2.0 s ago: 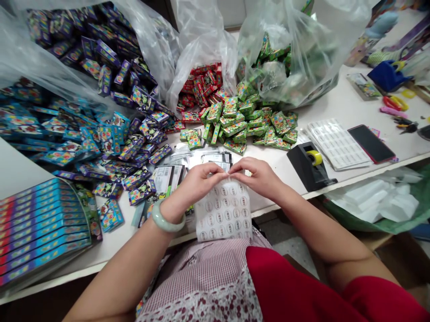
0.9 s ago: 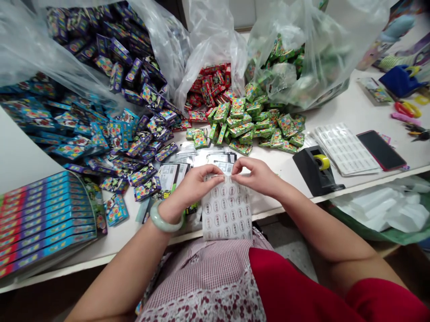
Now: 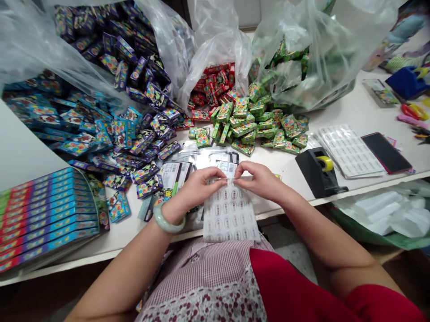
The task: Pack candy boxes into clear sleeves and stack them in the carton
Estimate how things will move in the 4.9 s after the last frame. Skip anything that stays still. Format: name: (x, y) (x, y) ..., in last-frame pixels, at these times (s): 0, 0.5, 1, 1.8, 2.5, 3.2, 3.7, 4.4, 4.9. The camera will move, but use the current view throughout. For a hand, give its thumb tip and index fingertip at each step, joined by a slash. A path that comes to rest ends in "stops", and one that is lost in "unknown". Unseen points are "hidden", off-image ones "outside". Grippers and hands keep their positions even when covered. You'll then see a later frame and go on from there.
white sticker sheet: (230, 212) (229, 209) (230, 211) (235, 210) (238, 211) (241, 213) (243, 200) (277, 192) (248, 184)
left hand: (227, 182)/(226, 182) (228, 180)/(226, 180) (229, 181)/(228, 181) (220, 179)/(220, 179) (217, 179)/(214, 186) (222, 182)/(218, 187) (220, 172)/(216, 173) (255, 160)/(254, 160) (161, 173)/(156, 165)
right hand: (235, 180)/(237, 180) (238, 178)/(236, 178) (231, 179)/(229, 176) (226, 180)/(226, 180) (228, 179)/(228, 179) (225, 179)/(224, 180) (269, 181)/(266, 170) (276, 190)/(269, 180) (262, 181)/(256, 174)

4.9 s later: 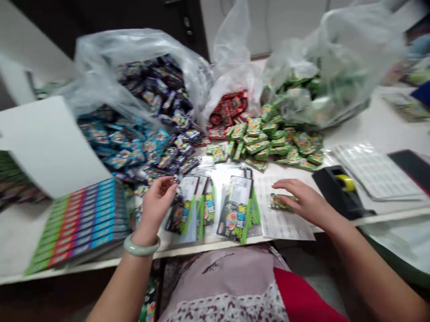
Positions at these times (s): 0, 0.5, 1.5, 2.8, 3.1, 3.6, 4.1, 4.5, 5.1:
clear sleeve with black and green print: (183, 206) (179, 212) (178, 222) (156, 204) (155, 200) (180, 195) (172, 211) (181, 231) (180, 257)
left hand: (182, 186)/(178, 179) (192, 221)/(175, 203) (171, 209)/(171, 205) (151, 197)/(156, 192) (151, 191)/(162, 186) (178, 216)/(183, 204) (159, 195)/(163, 187) (169, 208)/(175, 200) (168, 226)/(167, 201)
right hand: (275, 197)/(268, 190) (184, 198)/(185, 184) (184, 191)/(185, 187) (164, 180)/(160, 166) (165, 205)/(169, 194) (186, 196)/(194, 192) (187, 223)/(193, 215) (194, 212)/(202, 208) unknown

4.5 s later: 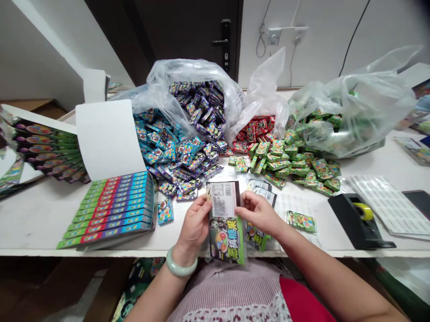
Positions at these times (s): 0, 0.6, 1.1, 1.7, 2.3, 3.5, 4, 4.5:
clear sleeve with black and green print: (225, 223) (231, 241) (227, 242) (222, 244) (229, 239) (238, 241) (237, 234) (236, 229)
left hand: (214, 201)/(214, 196) (213, 217)/(209, 196) unknown

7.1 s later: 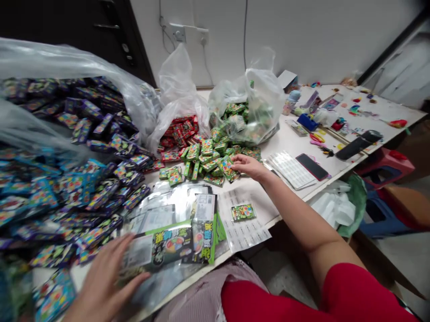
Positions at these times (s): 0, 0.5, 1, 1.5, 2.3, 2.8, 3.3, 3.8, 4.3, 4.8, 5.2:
clear sleeve with black and green print: (159, 249) (164, 245) (149, 246) (157, 248) (131, 245) (120, 248) (128, 250) (145, 248) (146, 254) (148, 250) (131, 256)
green candy box: (229, 167) (191, 202) (198, 204) (183, 226) hidden hidden hidden hidden hidden hidden hidden
red candy box: hidden hidden hidden hidden (163, 158) (154, 164) (196, 218) (188, 213) (174, 231) (169, 225) hidden
left hand: (148, 270)/(143, 235) (152, 268)/(150, 232) (145, 269)/(134, 233) (152, 277)/(141, 235) (128, 269)/(104, 240) (124, 268)/(97, 240) (130, 274)/(105, 243) (142, 275)/(125, 240) (142, 284)/(126, 242) (145, 286)/(130, 242) (133, 280)/(112, 246)
right hand: (229, 168)/(228, 164) (189, 209)/(186, 189) (203, 217)/(187, 200) (190, 241)/(167, 218) (163, 162)/(166, 159) (158, 169)/(160, 165) (182, 208)/(180, 189) (193, 230)/(172, 210) (185, 244)/(157, 230) (179, 244)/(146, 226) (142, 223)/(136, 218)

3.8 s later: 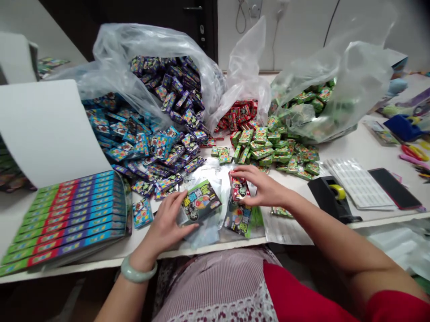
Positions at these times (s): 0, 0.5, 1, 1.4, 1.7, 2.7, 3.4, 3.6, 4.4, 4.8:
clear sleeve with black and green print: (200, 202) (201, 207) (203, 204) (193, 203) (185, 200) (192, 205) (198, 210) (200, 210) (149, 267) (139, 275)
red candy box: (239, 187) (226, 197) (223, 191) hidden hidden hidden hidden hidden hidden hidden
purple candy box: hidden hidden hidden hidden (196, 136) (235, 190) (222, 200) (222, 198) hidden hidden
blue candy box: (142, 212) (142, 212) (142, 212) (142, 212) (142, 212) (142, 212) (142, 212) (142, 212) (142, 212) (138, 221)
left hand: (195, 221)/(189, 190) (196, 226)/(191, 192) (198, 229)/(193, 193) (189, 221)/(181, 192) (181, 218)/(168, 190) (190, 225)/(180, 195) (192, 232)/(186, 198) (193, 235)/(188, 199) outside/(146, 246) outside/(134, 256)
right hand: (240, 202)/(227, 180) (234, 211)/(214, 191) (229, 209)/(208, 185) (204, 182)/(199, 177) (194, 135)/(197, 135) (234, 201)/(234, 174) (232, 209)/(210, 193) (229, 209)/(207, 192) (150, 215)/(147, 211) (138, 225)/(135, 209)

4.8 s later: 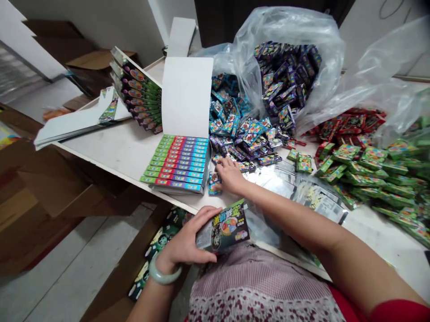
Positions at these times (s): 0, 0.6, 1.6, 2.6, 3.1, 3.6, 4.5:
clear sleeve with black and green print: (226, 228) (258, 199) (294, 207) (308, 223) (299, 230) (304, 235) (299, 232)
blue candy box: (215, 183) (325, 192) (338, 211) (306, 186) (301, 197) (306, 203) (294, 201)
left hand: (217, 264)/(222, 211) (250, 220)/(251, 186) (277, 222)/(291, 190) (297, 208)/(289, 183) (288, 216)/(282, 190) (295, 203)/(295, 197) (286, 204)/(288, 194)
right hand: (215, 186)/(216, 173) (323, 204)/(318, 196) (349, 231)/(328, 201) (330, 207)/(321, 191) (322, 212)/(324, 201) (322, 212)/(321, 208) (315, 215)/(311, 211)

